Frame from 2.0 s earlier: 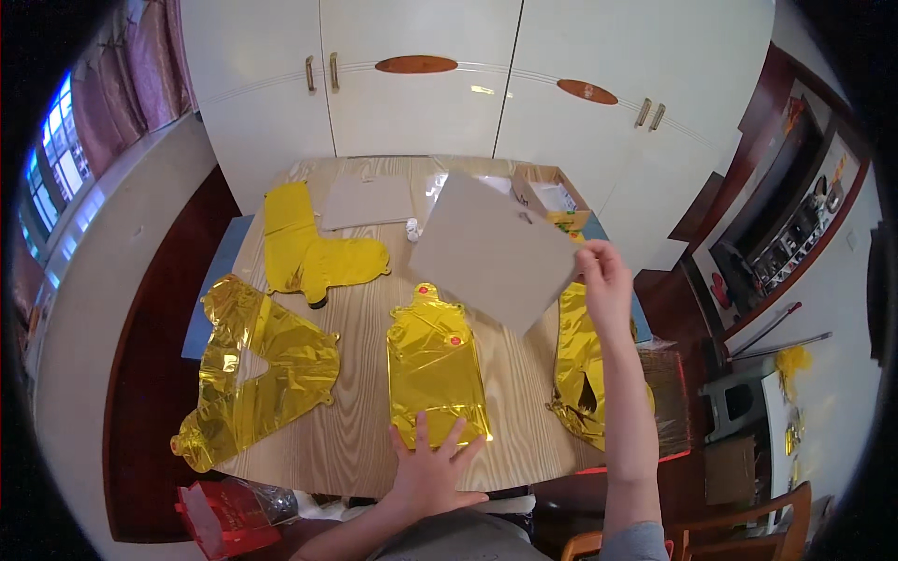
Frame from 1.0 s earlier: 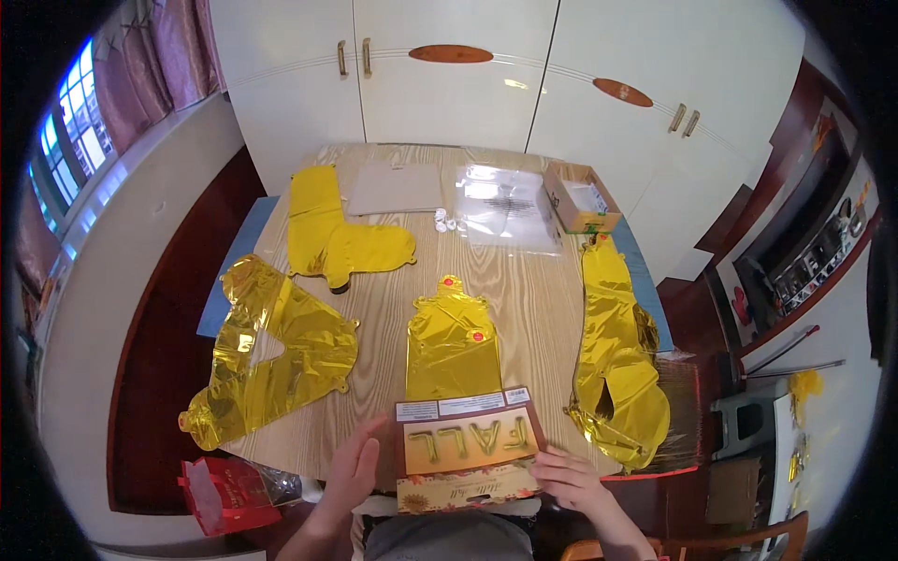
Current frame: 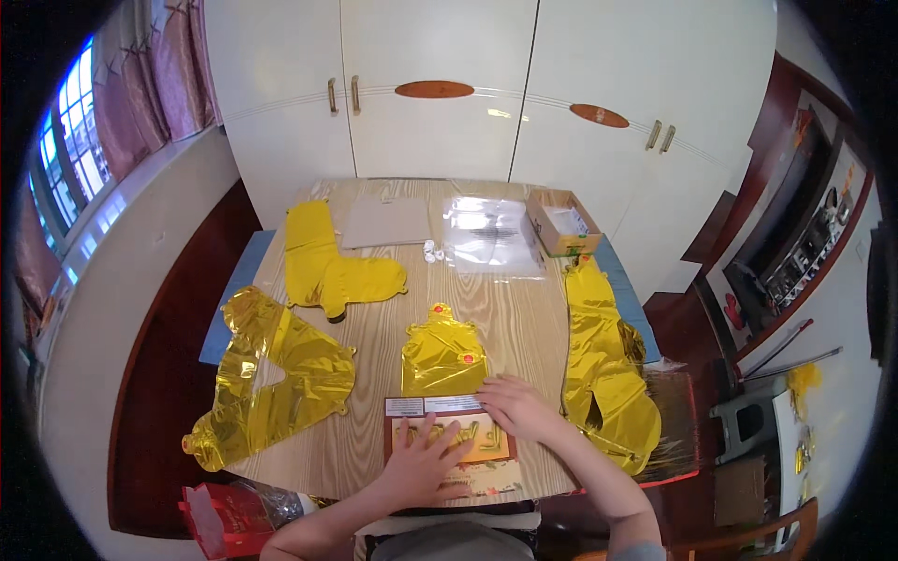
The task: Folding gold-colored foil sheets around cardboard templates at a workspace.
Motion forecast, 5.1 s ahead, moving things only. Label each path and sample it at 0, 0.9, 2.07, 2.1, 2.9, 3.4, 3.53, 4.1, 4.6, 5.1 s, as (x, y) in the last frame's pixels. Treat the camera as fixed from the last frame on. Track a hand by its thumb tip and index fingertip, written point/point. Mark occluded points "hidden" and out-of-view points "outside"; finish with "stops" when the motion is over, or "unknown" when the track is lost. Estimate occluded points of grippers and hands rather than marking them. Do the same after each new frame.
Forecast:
right hand: (489, 409)/(481, 396) (486, 377)/(481, 371) (464, 343)/(474, 323) (463, 343)/(473, 324) (399, 386)/(403, 371) (468, 361)/(466, 357) (488, 386)/(484, 376) (498, 373)/(484, 359) (467, 324)/(473, 302) (454, 341)/(459, 321)

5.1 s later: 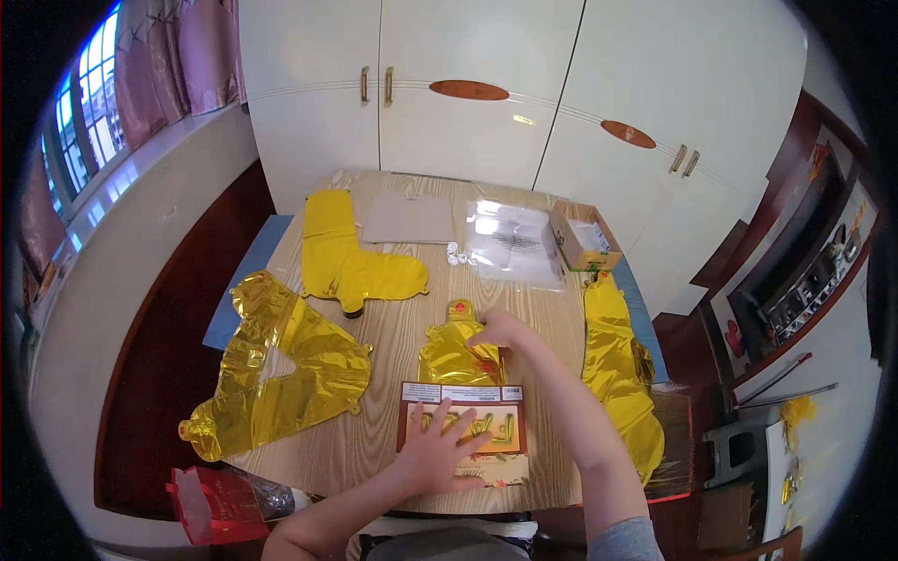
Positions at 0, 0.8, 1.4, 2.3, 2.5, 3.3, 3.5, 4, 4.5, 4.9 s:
gold foil balloon with red stickers: (462, 359) (462, 360) (462, 409) (464, 413) (467, 413) (463, 415) stops
left hand: (481, 484)/(488, 434) (481, 483)/(488, 433) (478, 487)/(482, 436) (440, 391)/(442, 376) (459, 415)/(458, 378) (465, 427)/(461, 379) (446, 427)/(442, 377) (462, 412)/(468, 370) (477, 424)/(489, 386) (476, 424)/(491, 384)
right hand: (469, 346)/(475, 326) (486, 359)/(481, 346) (492, 423)/(487, 415) (487, 431)/(484, 420) (488, 432)/(486, 421) (475, 422)/(477, 387) (474, 424)/(478, 389) (468, 441)/(482, 389) (475, 457)/(485, 414) (467, 449)/(476, 421)

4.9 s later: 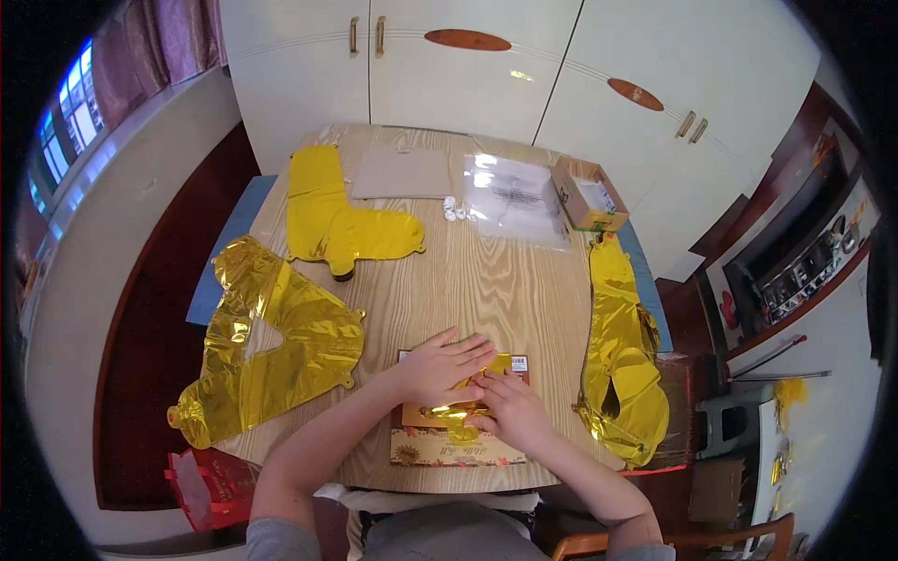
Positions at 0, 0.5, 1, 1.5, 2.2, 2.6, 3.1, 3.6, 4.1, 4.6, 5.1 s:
left hand: (478, 394)/(492, 351) (480, 378)/(491, 347) (479, 379)/(490, 349) (480, 385)/(491, 352) (480, 386)/(491, 353) (481, 379)/(492, 351) (482, 375)/(493, 351) unknown
right hand: (469, 421)/(478, 391) (484, 396)/(482, 384) (487, 427)/(482, 396) (480, 435)/(468, 415) (463, 426)/(464, 403) (473, 401)/(473, 393) (481, 401)/(473, 394) (448, 409)/(458, 398) (461, 410)/(456, 403) (458, 431)/(452, 414) (455, 464)/(458, 421)

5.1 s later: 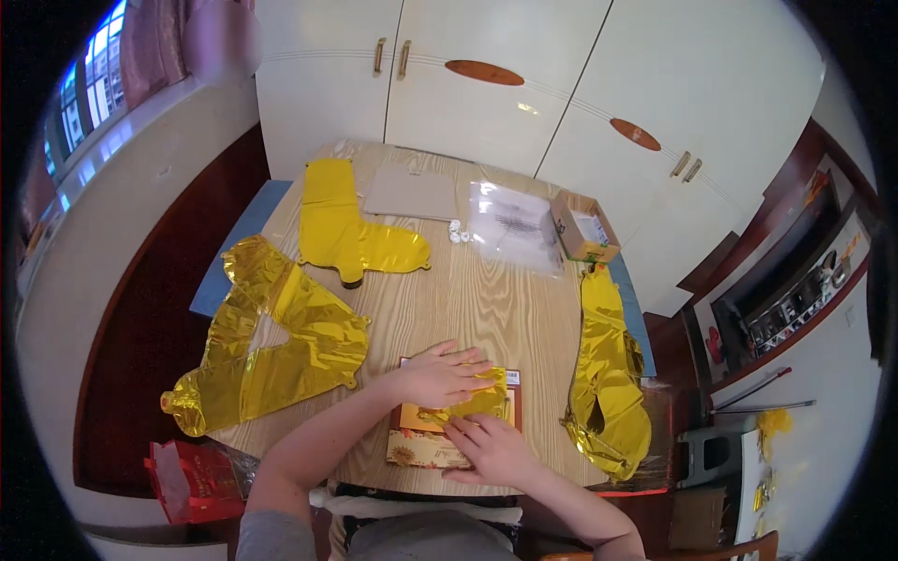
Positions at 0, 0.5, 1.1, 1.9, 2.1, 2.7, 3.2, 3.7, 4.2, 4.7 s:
left hand: (466, 397)/(492, 381) (470, 400)/(492, 382) (465, 406)/(488, 393) (462, 417)/(484, 397) (460, 417)/(480, 381) (460, 422)/(479, 368) (438, 423)/(452, 367) (413, 422)/(417, 363) (458, 387)/(470, 353) (468, 401)/(487, 370)
right hand: (447, 469)/(452, 428) (484, 472)/(474, 453) (491, 473)/(481, 457) (490, 389)/(490, 363) (482, 406)/(494, 365) (466, 426)/(491, 366) unknown

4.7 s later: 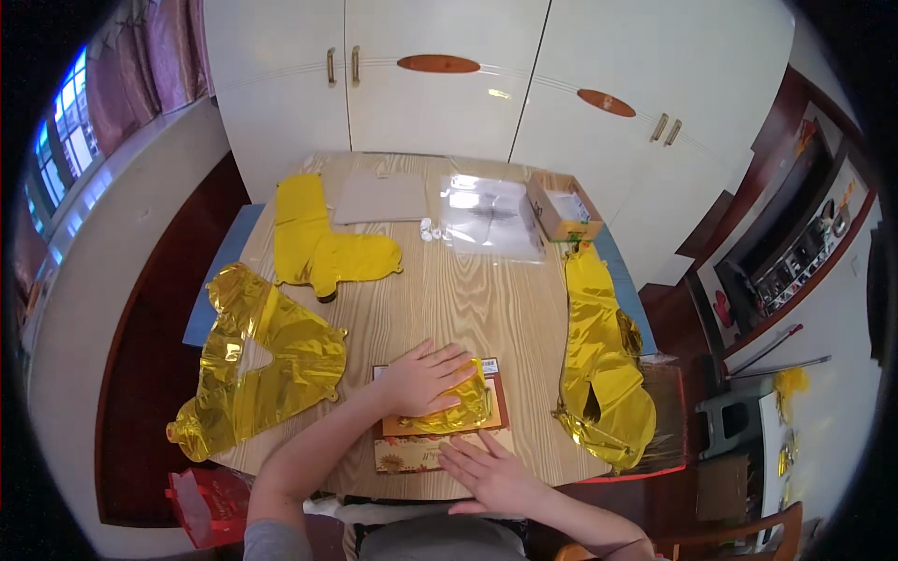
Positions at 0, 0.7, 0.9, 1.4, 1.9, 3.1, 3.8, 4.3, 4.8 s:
printed cardboard card with grey back: (442, 415) (536, 503) (566, 457) (553, 389) (471, 415) (452, 422) stops
gold foil balloon with red stickers: (442, 396) (438, 405) (439, 405) (432, 460) (359, 450) (445, 422) stops
left hand: (455, 401)/(472, 367) (450, 412)/(465, 381) (460, 448)/(465, 401) (438, 496)/(457, 469) (332, 477)/(336, 451) (411, 421)/(410, 383) (449, 438)/(442, 380) (450, 445)/(466, 402) (445, 441)/(464, 404)
right hand: (450, 505)/(445, 456) (571, 538)/(566, 525) (624, 493)/(625, 487) (608, 400)/(609, 381) (525, 418)/(520, 393) (470, 455)/(470, 393) (476, 462)/(470, 384) (474, 455)/(476, 383) (480, 440)/(475, 390)

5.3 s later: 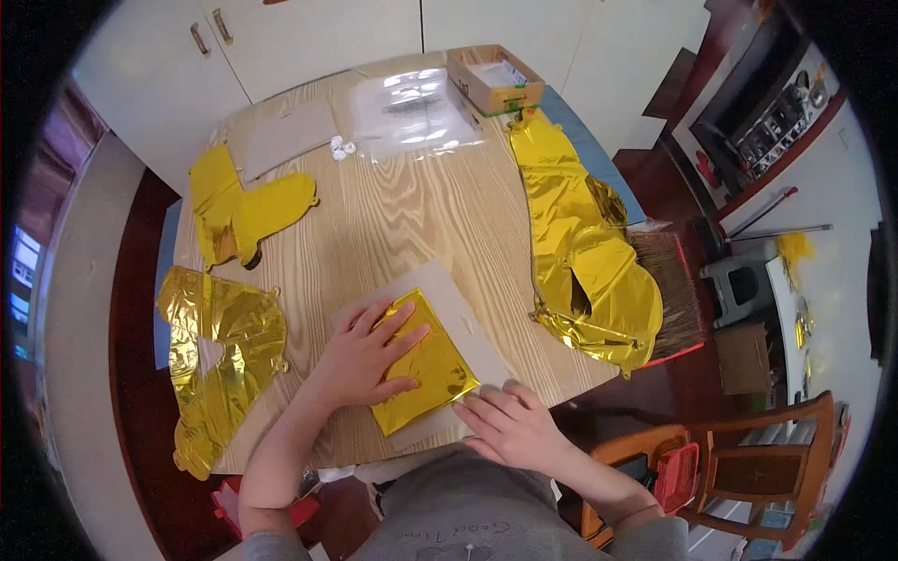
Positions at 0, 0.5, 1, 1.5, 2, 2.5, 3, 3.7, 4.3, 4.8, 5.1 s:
right hand: (471, 440)/(461, 406) (467, 441)/(461, 405) (461, 442)/(458, 401) (462, 443)/(458, 401) (478, 424)/(460, 400) (475, 402)/(467, 395) (477, 403)/(467, 388) (472, 398)/(470, 390) (477, 417)/(458, 401) (460, 434)/(453, 402) (447, 449)/(450, 403)

